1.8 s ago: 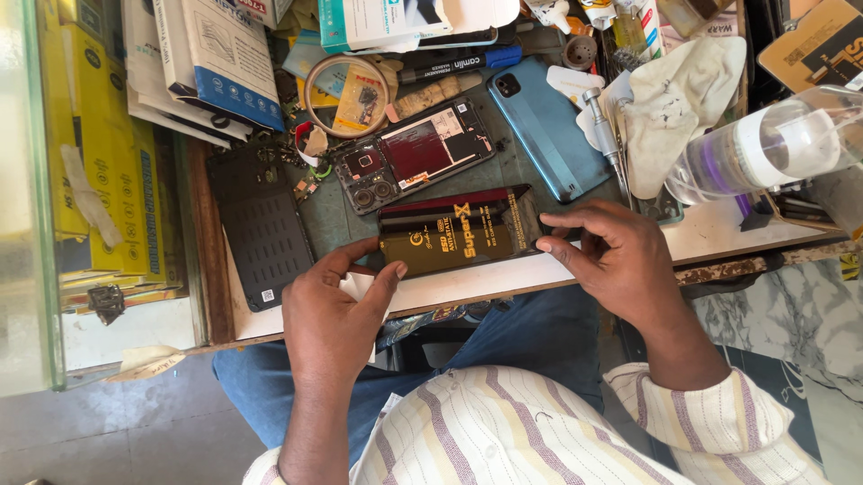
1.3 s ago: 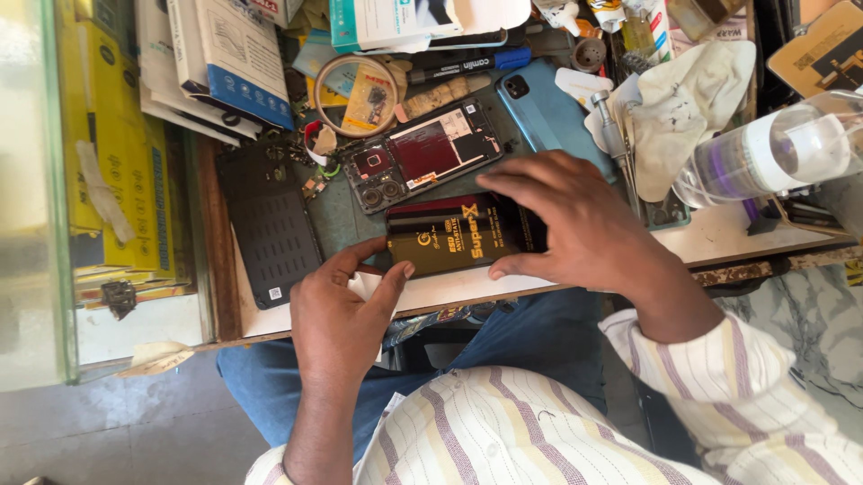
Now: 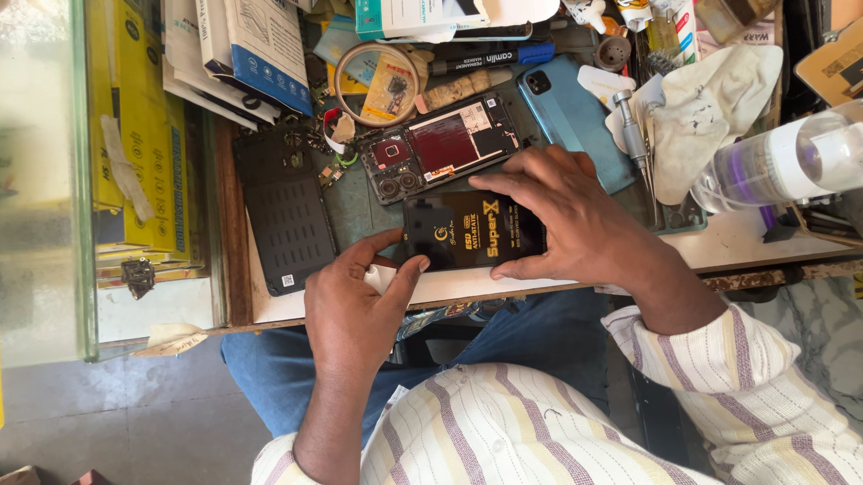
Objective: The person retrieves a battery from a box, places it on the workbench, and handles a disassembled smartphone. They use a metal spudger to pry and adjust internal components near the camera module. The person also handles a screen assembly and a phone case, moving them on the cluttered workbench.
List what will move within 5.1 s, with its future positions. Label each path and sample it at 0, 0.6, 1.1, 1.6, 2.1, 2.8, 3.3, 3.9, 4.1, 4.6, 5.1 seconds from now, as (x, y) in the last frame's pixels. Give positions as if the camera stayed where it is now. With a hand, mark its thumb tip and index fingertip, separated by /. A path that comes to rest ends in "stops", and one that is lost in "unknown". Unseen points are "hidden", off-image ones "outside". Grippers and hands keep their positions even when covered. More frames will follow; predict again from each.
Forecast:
glass screen protector: (480, 229) (478, 228) (479, 227) (480, 230) (477, 228) (489, 229) (491, 231) (490, 233) (495, 241) (508, 314) (460, 351)
small white wipe: (379, 278) (380, 275) (381, 274) (379, 277) (378, 273) (382, 277) (383, 277) (383, 279) (384, 288) (383, 405) (466, 423)
left hand: (424, 260)/(399, 235) (425, 259)/(399, 238) (425, 258)/(401, 237) (424, 262)/(401, 244) (422, 260)/(399, 243) (427, 263)/(401, 246) (430, 262)/(404, 245) (429, 262)/(403, 245) (431, 268)/(403, 252) (411, 357)/(411, 339) (509, 385)/(499, 328)
right hand: (501, 284)/(476, 183) (498, 284)/(484, 177) (500, 287)/(481, 181) (501, 289)/(478, 190) (497, 287)/(481, 174) (575, 250)/(578, 238) (575, 253)/(578, 239) (572, 251)/(578, 235) (545, 278)/(551, 228) (593, 303)/(576, 293) (546, 344)/(515, 337)

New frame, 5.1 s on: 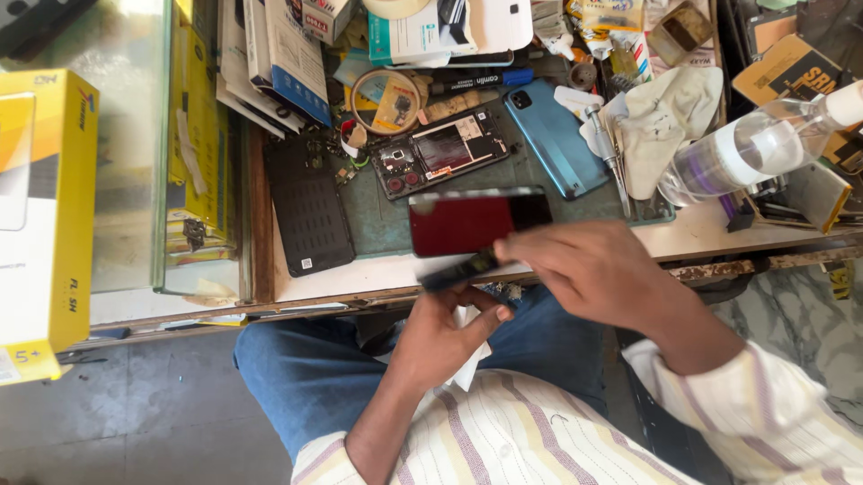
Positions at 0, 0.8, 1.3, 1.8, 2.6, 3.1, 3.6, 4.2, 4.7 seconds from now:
glass screen protector: (461, 268) (487, 327) (455, 362) (494, 282) (466, 160) (509, 205) (485, 327) (454, 353) (433, 386)
small white wipe: (468, 353) (402, 416) (393, 423) (422, 390) (443, 343) (412, 353) (388, 383) (361, 407) (354, 443)
left hand: (504, 313)/(495, 274) (435, 335)/(451, 361) (413, 374)/(434, 375) (430, 324)/(461, 320) (465, 292)/(472, 247) (438, 300)/(447, 290) (418, 332)/(430, 331) (393, 353)/(395, 353) (376, 381)/(380, 386)
right hand: (532, 260)/(506, 251) (563, 319)/(543, 309) (496, 401)/(484, 353) (509, 298)/(501, 234) (476, 173)/(496, 132) (535, 218)/(548, 188) (498, 333)/(501, 294) (483, 395)/(469, 308) (454, 430)/(433, 332)

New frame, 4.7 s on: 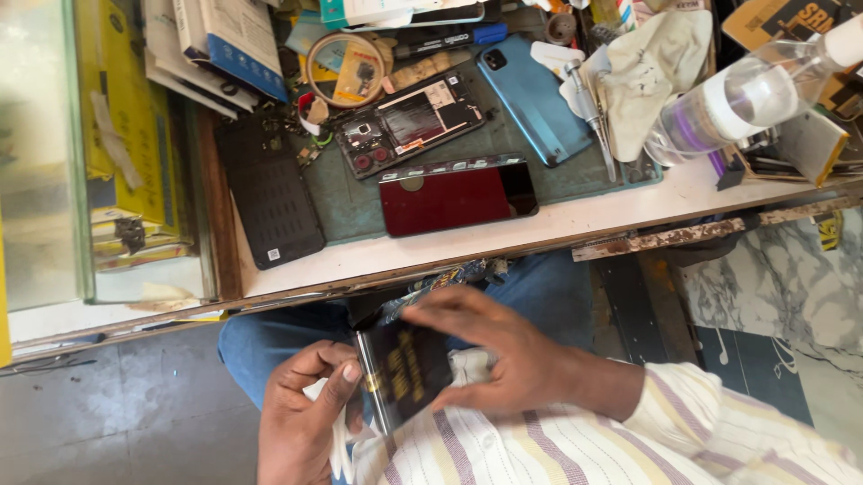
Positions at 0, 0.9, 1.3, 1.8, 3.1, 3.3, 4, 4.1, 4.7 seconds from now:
glass screen protector: (415, 366) (454, 165) (449, 161) (438, 146) stops
black backing film with gold print: (378, 384) (249, 457) (317, 328) (328, 263) hidden hidden hidden hidden (309, 243)
small white wipe: (337, 431) (212, 471) hidden hidden hidden hidden hidden hidden hidden
left hand: (356, 365)/(362, 370) (152, 408)/(162, 387) (366, 220)/(347, 199) (377, 187)/(354, 149) (372, 181)/(354, 148) (372, 182)/(353, 148) (371, 186)/(355, 147) (370, 185)/(355, 149) (368, 182)/(348, 136)
right hand: (439, 410)/(410, 311) (490, 217)/(470, 130) (493, 194)/(461, 118) (480, 175)/(449, 106) (472, 173)/(447, 104) stops

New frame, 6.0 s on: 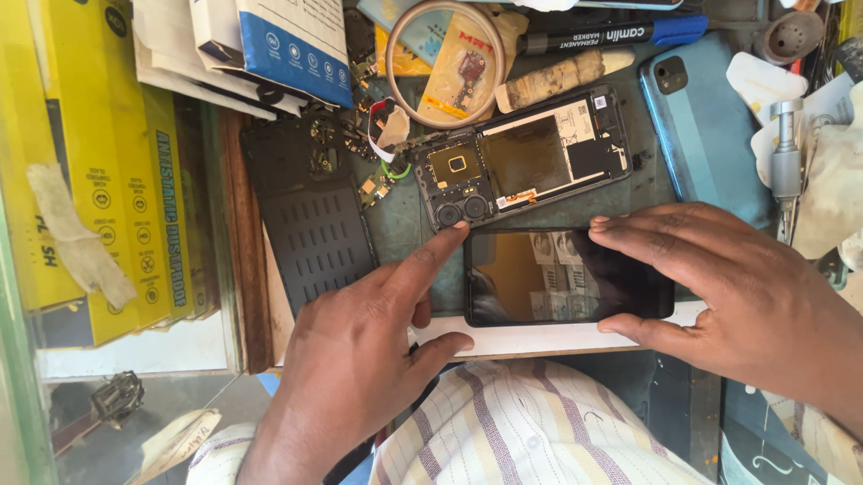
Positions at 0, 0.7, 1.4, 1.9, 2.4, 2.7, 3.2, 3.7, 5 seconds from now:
glass screen protector: (568, 276) (569, 282) (571, 283) (573, 287) (570, 293) (571, 299) (569, 296) (587, 295) (562, 267)
left hand: (461, 346)/(452, 224) (481, 339)/(472, 220) (477, 335)/(465, 231) (480, 336)/(468, 240) (473, 342)/(459, 245) (472, 348)/(458, 242) (455, 349)/(432, 252) (487, 351)/(469, 248) (463, 318)/(452, 232)
right hand: (612, 332)/(603, 228) (610, 338)/(600, 230) (612, 341)/(601, 223) (617, 347)/(606, 230) (654, 353)/(664, 227) (662, 353)/(684, 233) (677, 355)/(711, 230) (683, 355)/(697, 233) (668, 317)/(690, 203)

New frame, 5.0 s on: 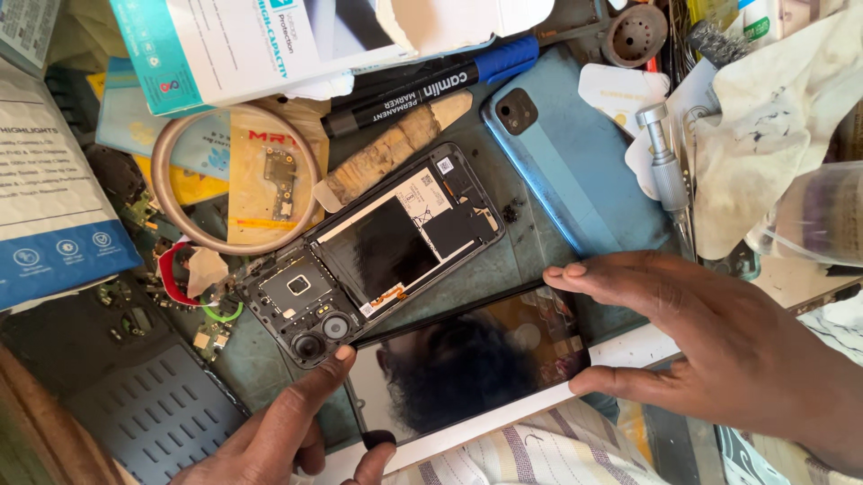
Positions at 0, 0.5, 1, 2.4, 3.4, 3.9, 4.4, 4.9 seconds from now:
glass screen protector: (465, 364) (466, 372) (470, 375) outside outside outside outside outside
black-screened smartphone: (465, 364) (465, 364) (465, 364) (515, 474) outside outside outside (489, 483)
left hand: (379, 439)/(341, 343) (381, 454)/(337, 351) (386, 475)/(340, 357) outside outside outside outside outside
right hand: (587, 398)/(575, 278) (594, 400)/(572, 277) (611, 452)/(619, 289) outside outside outside outside outside/(702, 481)

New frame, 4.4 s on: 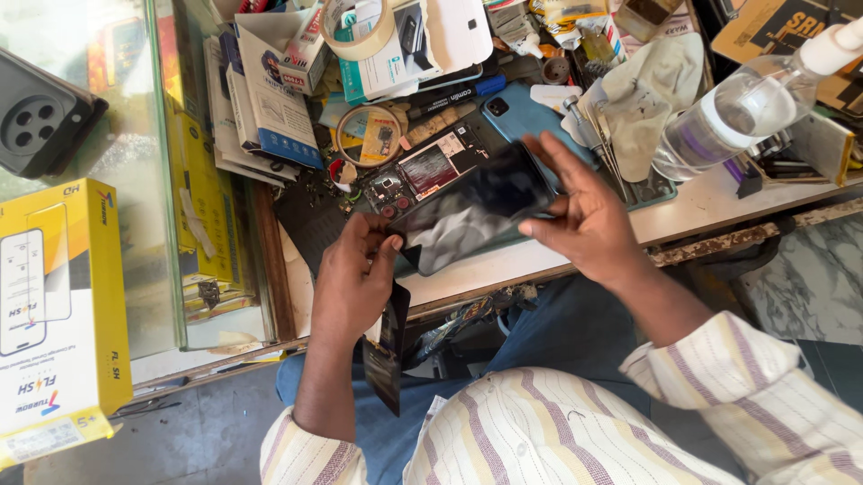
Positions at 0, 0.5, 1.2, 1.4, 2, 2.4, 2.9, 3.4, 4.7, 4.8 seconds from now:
glass screen protector: (475, 209) (457, 202) (451, 209) (447, 209) (439, 212) (435, 219) (437, 220) (437, 223) stops
black-screened smartphone: (475, 209) (459, 201) (453, 208) (449, 209) (444, 212) (440, 219) (442, 220) (442, 222) (438, 226) (437, 227)
black backing film with gold print: (386, 348) (391, 348) (403, 338) (408, 340) (394, 341) stops
left hand: (396, 234)/(384, 226) (385, 232)/(377, 226) (399, 240)/(381, 222) (395, 242)/(381, 228) (385, 242)/(374, 228) (384, 241)/(374, 228) (384, 247)/(374, 231) (385, 249)/(374, 233) (373, 246)/(366, 232) (373, 250)/(365, 233)
right hand: (526, 231)/(542, 137) (474, 241)/(532, 137) (485, 218)/(514, 152) (490, 207)/(506, 151) (517, 187)/(507, 163) (484, 215)/(488, 180) (485, 204)/(489, 171) (473, 204)/(481, 174) (525, 226)/(518, 194) (517, 227)/(506, 190)

